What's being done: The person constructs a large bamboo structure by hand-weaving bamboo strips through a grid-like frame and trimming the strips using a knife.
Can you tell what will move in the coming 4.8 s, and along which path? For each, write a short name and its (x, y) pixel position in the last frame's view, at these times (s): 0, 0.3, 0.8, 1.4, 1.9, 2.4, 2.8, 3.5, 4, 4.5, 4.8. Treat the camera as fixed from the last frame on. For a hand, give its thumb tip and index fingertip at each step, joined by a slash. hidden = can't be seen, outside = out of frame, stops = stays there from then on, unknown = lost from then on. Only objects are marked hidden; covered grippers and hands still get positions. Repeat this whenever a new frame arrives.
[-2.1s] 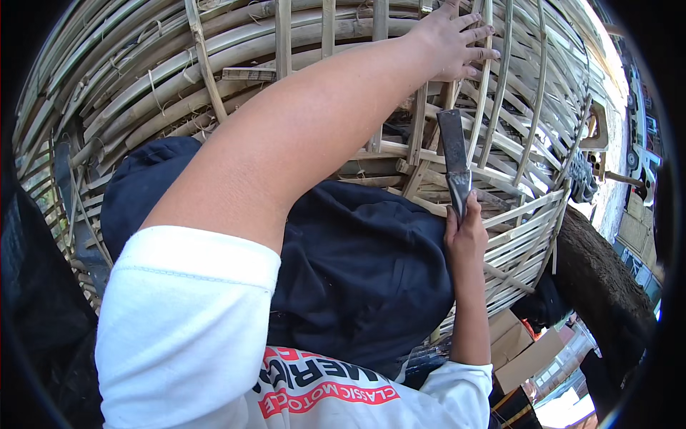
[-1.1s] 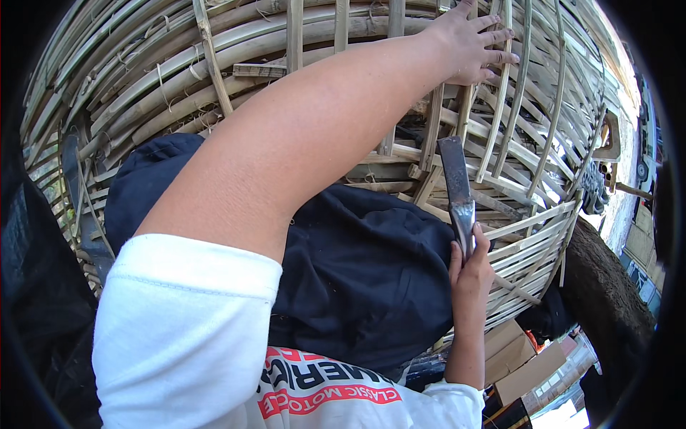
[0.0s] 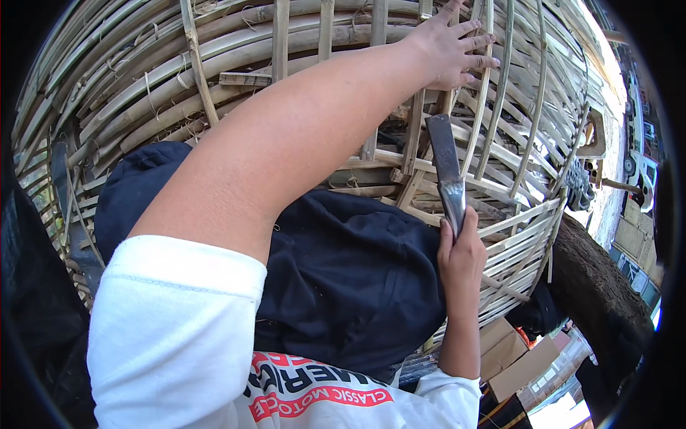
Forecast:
steel knife with metal handle: (450, 182) (445, 186) (495, 214) (481, 186) (463, 177) (458, 180) (480, 186) (451, 179) (460, 187) (506, 231) (477, 236)
right hand: (446, 223)/(467, 205) (444, 229)/(463, 211) (468, 247)/(495, 228) (464, 224)/(488, 207) (460, 216)/(479, 199) (454, 219)/(470, 201) (459, 224)/(482, 208) (445, 213)/(462, 200) (451, 222)/(468, 212) (455, 271)/(480, 259) (443, 275)/(461, 258)

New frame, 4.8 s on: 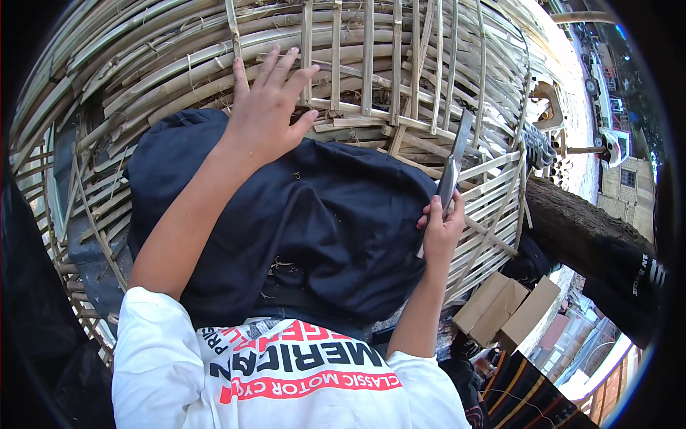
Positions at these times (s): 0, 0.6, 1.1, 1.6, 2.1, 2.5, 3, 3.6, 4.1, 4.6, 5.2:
steel knife with metal handle: (453, 163) (460, 178) (463, 168) (461, 171) (445, 94) (436, 90) (437, 88) (463, 138) (440, 127) (452, 135) (422, 131)
pale bamboo cross strip: (405, 121) (405, 121) (405, 121) (383, 113) (403, 115) stops
left hand: (307, 107)/(315, 65) (285, 159)/(280, 141) (310, 102)/(304, 110) (305, 98)/(308, 104) (377, 87)/(377, 75) (423, 70)/(435, 53) (427, 67)/(443, 47) (425, 67)/(444, 48) unknown
right hand: (435, 196)/(446, 187) (447, 188)/(449, 187) (453, 177)/(451, 181) (455, 168)/(454, 176) (418, 103)/(432, 112) (409, 103)/(427, 110) (411, 98)/(430, 107) (447, 163)/(469, 148) (430, 157)/(453, 136) (433, 164)/(462, 142) (424, 162)/(439, 140)

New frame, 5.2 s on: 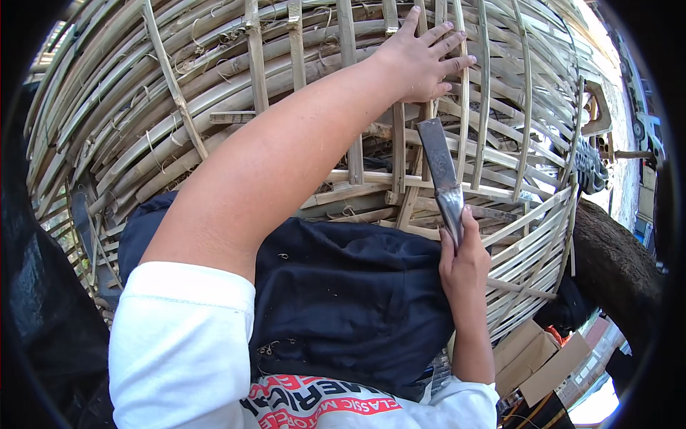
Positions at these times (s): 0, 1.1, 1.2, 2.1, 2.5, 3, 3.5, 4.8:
steel knife with metal handle: (447, 188) (462, 189) (473, 195) (444, 197) (481, 191) (479, 181) (459, 130) (451, 106)
right hand: (447, 230)/(468, 202) (459, 241)/(487, 216) (455, 233)/(478, 206) (444, 236)/(467, 211) (461, 236)/(495, 211) (450, 221)/(472, 205) (427, 156)/(443, 154) (420, 150)/(438, 142)

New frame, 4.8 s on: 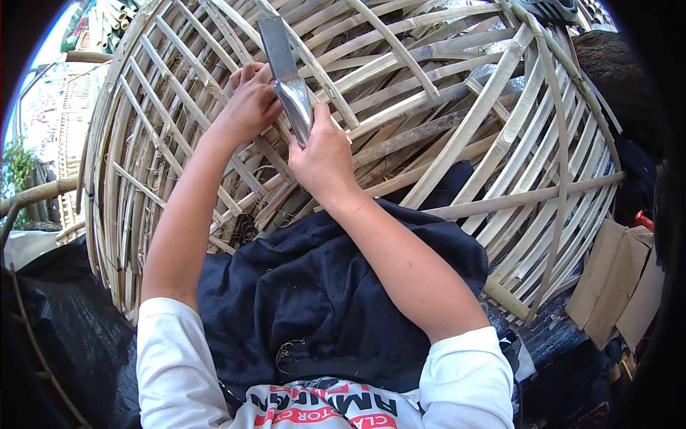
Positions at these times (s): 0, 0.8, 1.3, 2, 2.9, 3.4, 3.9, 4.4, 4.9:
steel knife with metal handle: (289, 84) (286, 87) (302, 80) (292, 88) (317, 75) (283, 99) (296, 87) (317, 75) (313, 79)
left hand: (285, 102)/(283, 95) (302, 88)/(317, 64) (284, 83)/(292, 58) (272, 153)/(259, 142) (274, 153)/(263, 145) (278, 154)/(269, 146) (283, 155)/(276, 146) (256, 136)/(246, 122) (323, 71)/(345, 48)
right hand: (295, 137)/(311, 116) (301, 139)/(313, 112) (307, 130)/(321, 105) (306, 132)/(318, 104) (313, 128)/(332, 111) (304, 136)/(312, 109) (305, 133)/(323, 107) (315, 123)/(332, 107) (314, 135)/(332, 112)

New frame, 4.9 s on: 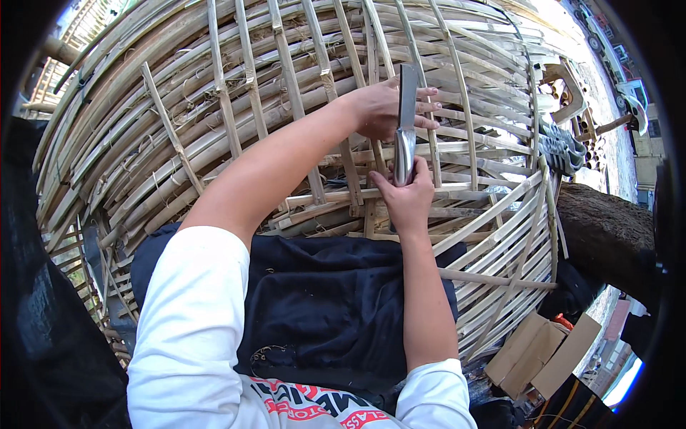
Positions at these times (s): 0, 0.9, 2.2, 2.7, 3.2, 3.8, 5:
steel knife with metal handle: (405, 133) (418, 132) (454, 150) (451, 151) (418, 187) (402, 208) (405, 198)
left hand: (410, 130)/(436, 127) (402, 130)/(392, 122) (399, 150)/(391, 140) (396, 145)/(387, 135) (396, 144)/(387, 138) (404, 121)/(394, 105) unknown
right hand: (379, 174)/(400, 164) (397, 167)/(418, 163) (433, 164)/(454, 162) (431, 165)/(454, 158) (413, 216)/(424, 200) (404, 237)/(416, 216) (412, 234)/(411, 206)

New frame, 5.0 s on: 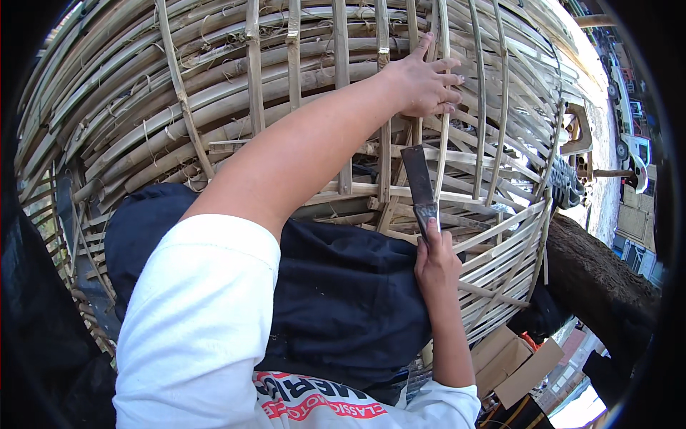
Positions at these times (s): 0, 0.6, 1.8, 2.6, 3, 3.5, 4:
steel knife with metal handle: (424, 204) (449, 198) (432, 155) (428, 147) stops
pale bamboo cross strip: (398, 191) (398, 191) (382, 197) stops
right hand: (423, 241)/(430, 214) (426, 233)/(449, 216) (406, 177)/(426, 174) stops

